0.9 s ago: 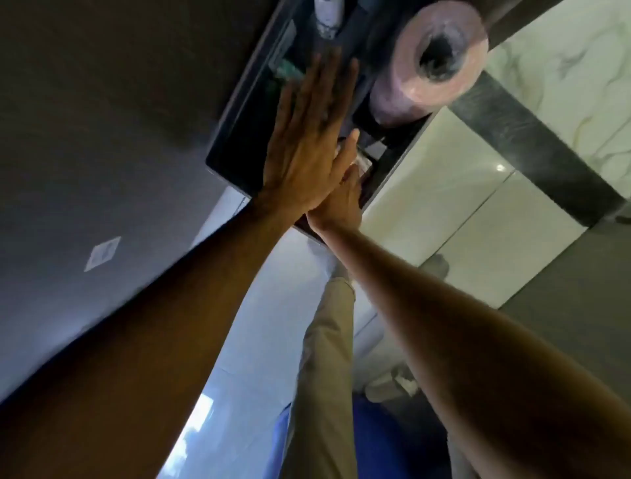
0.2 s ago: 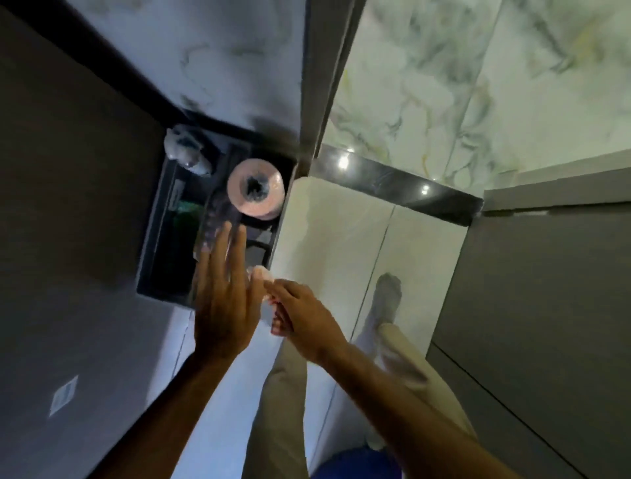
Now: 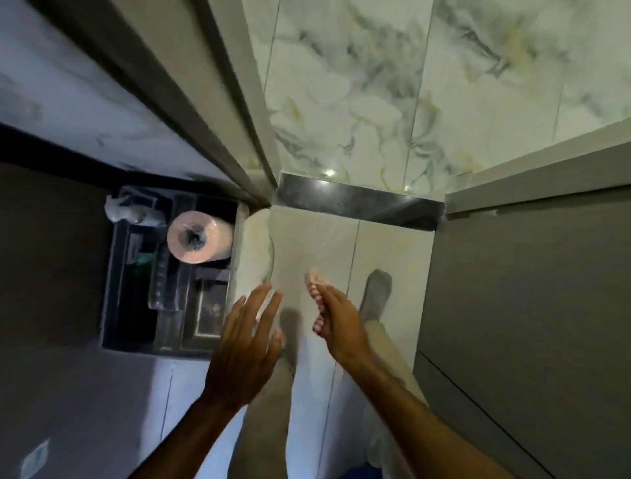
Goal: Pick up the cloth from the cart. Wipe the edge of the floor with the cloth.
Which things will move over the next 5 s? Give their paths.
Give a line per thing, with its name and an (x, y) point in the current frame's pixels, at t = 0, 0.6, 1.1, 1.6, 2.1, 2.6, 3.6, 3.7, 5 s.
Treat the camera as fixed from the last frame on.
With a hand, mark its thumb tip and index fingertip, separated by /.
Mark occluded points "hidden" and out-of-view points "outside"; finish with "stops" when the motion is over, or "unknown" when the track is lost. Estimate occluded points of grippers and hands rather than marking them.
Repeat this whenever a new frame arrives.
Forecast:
red and white striped cloth: (318, 301) (413, 223) (392, 206) (385, 200) (352, 194) (327, 197) (320, 182) (304, 203) (359, 203)
left hand: (274, 322)/(270, 292) (350, 240)/(345, 224) (334, 243)/(333, 225) (335, 241)/(334, 224) (331, 239)/(328, 221) (311, 233)/(299, 219) (305, 240)/(292, 227) (305, 241)/(292, 228) (317, 236)/(308, 221)
right hand: (309, 301)/(309, 286) (415, 221)/(416, 215) (377, 202)/(395, 196) (376, 201)/(389, 193) (344, 200)/(352, 185) (319, 207)/(324, 190) (310, 190)/(316, 173) (306, 220)/(301, 203) (351, 215)/(354, 197)

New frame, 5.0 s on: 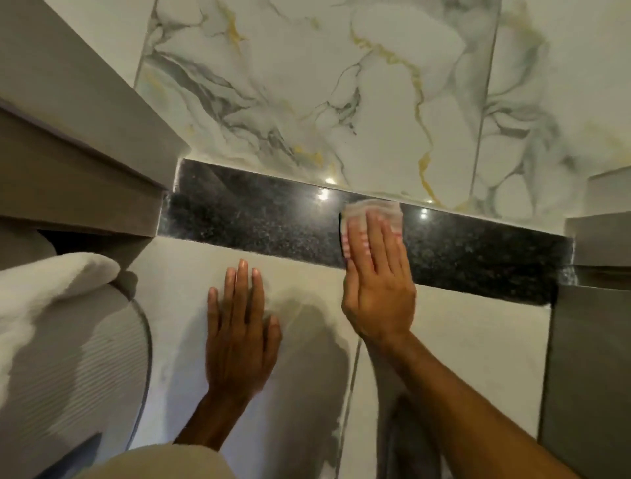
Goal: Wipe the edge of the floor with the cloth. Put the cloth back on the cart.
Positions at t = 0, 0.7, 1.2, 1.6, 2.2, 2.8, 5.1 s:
red and white striped cloth: (372, 235) (456, 248) (464, 269) (448, 240) (361, 248) (277, 252) hidden
left hand: (266, 314)/(247, 275) (350, 319)/(343, 272) (346, 316)/(344, 271) (341, 314)/(341, 271) (278, 295)/(272, 258) (235, 321)/(212, 286) unknown
right hand: (350, 263)/(358, 221) (434, 265)/(464, 231) (438, 290)/(476, 261) (420, 252)/(453, 221) (350, 279)/(359, 235) (276, 288)/(259, 247) unknown

